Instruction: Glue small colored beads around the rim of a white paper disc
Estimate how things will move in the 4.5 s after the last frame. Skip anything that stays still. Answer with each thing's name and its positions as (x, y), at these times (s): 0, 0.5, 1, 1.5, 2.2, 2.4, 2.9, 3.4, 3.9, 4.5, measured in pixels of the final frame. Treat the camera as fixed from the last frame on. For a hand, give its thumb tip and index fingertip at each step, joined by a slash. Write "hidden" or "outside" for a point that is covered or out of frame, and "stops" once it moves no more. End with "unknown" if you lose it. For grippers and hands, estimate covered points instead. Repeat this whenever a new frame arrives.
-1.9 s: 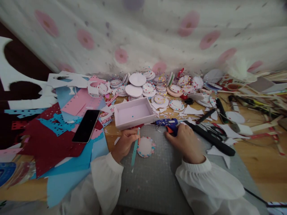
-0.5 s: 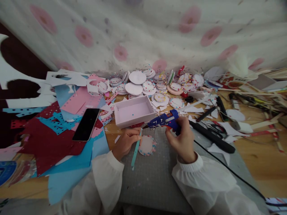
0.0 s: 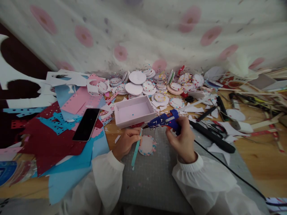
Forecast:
teal tweezers: (136, 150) (136, 150) (136, 150) (137, 149) (162, 134) (175, 124) (167, 126) stops
left hand: (141, 137)/(140, 146) (141, 138)/(140, 146) (142, 137)/(140, 146) (141, 133)/(141, 143) (138, 128)/(143, 137) (139, 130)/(140, 137) (144, 137)/(143, 142) stops
right hand: (169, 129)/(173, 123) (169, 129)/(173, 123) (171, 126)/(177, 118) (169, 124)/(173, 118) (158, 131)/(155, 131) (169, 124)/(170, 123) (163, 128)/(163, 127) stops

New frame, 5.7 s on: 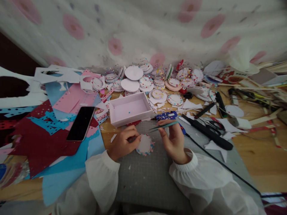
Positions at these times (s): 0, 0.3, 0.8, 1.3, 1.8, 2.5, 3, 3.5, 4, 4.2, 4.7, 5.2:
teal tweezers: (165, 126) (172, 123) (178, 120) (152, 122) (149, 122) (167, 125) (164, 126) (161, 128) stops
shallow pale pink bead box: (130, 109) (130, 109) (131, 111) (132, 114) (132, 114) (131, 111) stops
left hand: (140, 136)/(139, 141) (137, 132)/(140, 134) (134, 131)/(135, 123) (134, 133)/(135, 128) (134, 133)/(136, 129) (135, 132)/(135, 122) (137, 131)/(141, 130) (139, 132)/(141, 134) stops
right hand: (160, 128)/(161, 126) (166, 123)/(168, 122) (170, 120)/(175, 119) (146, 119)/(142, 121) (143, 120)/(140, 121) (159, 123)/(161, 124) (159, 126)/(162, 126) (156, 128)/(159, 128) (156, 128)/(159, 128) stops

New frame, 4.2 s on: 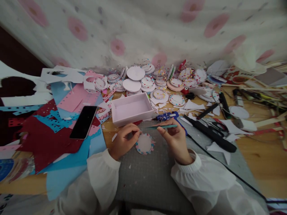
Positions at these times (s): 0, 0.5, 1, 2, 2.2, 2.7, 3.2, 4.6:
blue hot glue gun: (171, 116) (171, 116) (171, 116) (170, 118) (170, 118) (170, 113) (163, 118) (163, 117)
teal tweezers: (163, 127) (163, 128) (164, 129) (127, 141) (126, 142) (126, 144) stops
left hand: (139, 132)/(141, 134) (139, 133)/(142, 135) (140, 132)/(142, 134) (132, 125)/(131, 134) (133, 127)/(130, 135) (135, 129)/(132, 138) (136, 131)/(133, 140) (137, 132)/(133, 141)
right hand: (157, 127)/(161, 127) (156, 128)/(160, 128) (158, 128)/(162, 128) (169, 121)/(175, 119) (167, 125)/(177, 123) (165, 123)/(175, 117) (163, 128)/(169, 121) (165, 128)/(169, 120)

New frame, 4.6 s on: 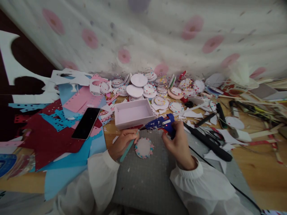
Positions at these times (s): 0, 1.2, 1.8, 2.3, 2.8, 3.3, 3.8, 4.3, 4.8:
teal tweezers: (128, 148) (131, 148) (135, 146) (144, 153) (174, 127) (161, 132) stops
left hand: (138, 135)/(134, 144) (138, 134)/(136, 143) (137, 130)/(138, 137) (141, 134)/(141, 140) (141, 138)/(140, 143) (144, 141)/(141, 147) stops
right hand: (165, 133)/(169, 126) (165, 129)/(171, 125) (146, 147)/(139, 143) (145, 146)/(138, 145) (165, 128)/(166, 128) (157, 133)/(158, 132) (155, 134)/(157, 134) stops

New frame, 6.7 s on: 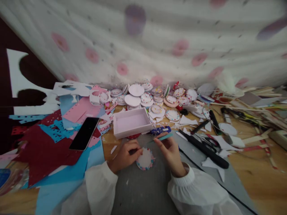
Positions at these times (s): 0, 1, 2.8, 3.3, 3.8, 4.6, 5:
teal tweezers: (162, 138) (156, 142) (168, 142) (168, 142) (171, 141) (174, 138) (165, 142)
left hand: (142, 150)/(141, 156) (137, 145)/(137, 153) unknown
right hand: (155, 139)/(157, 139) (153, 141)/(154, 141) (163, 141)/(165, 140) (163, 140)/(165, 139) (165, 140)/(167, 140) (172, 136)/(172, 135) (160, 143)/(161, 141)

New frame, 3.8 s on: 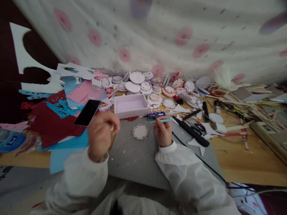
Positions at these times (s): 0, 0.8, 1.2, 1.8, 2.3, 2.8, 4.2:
teal tweezers: (162, 121) (165, 118) (157, 121) (153, 123) (168, 118) (165, 120) (159, 112)
right hand: (158, 119)/(160, 120) (163, 116)/(164, 116) (153, 121)/(154, 120) (148, 124)/(148, 123) (162, 117)/(163, 116) (159, 118)/(163, 119) (152, 111)/(156, 112)

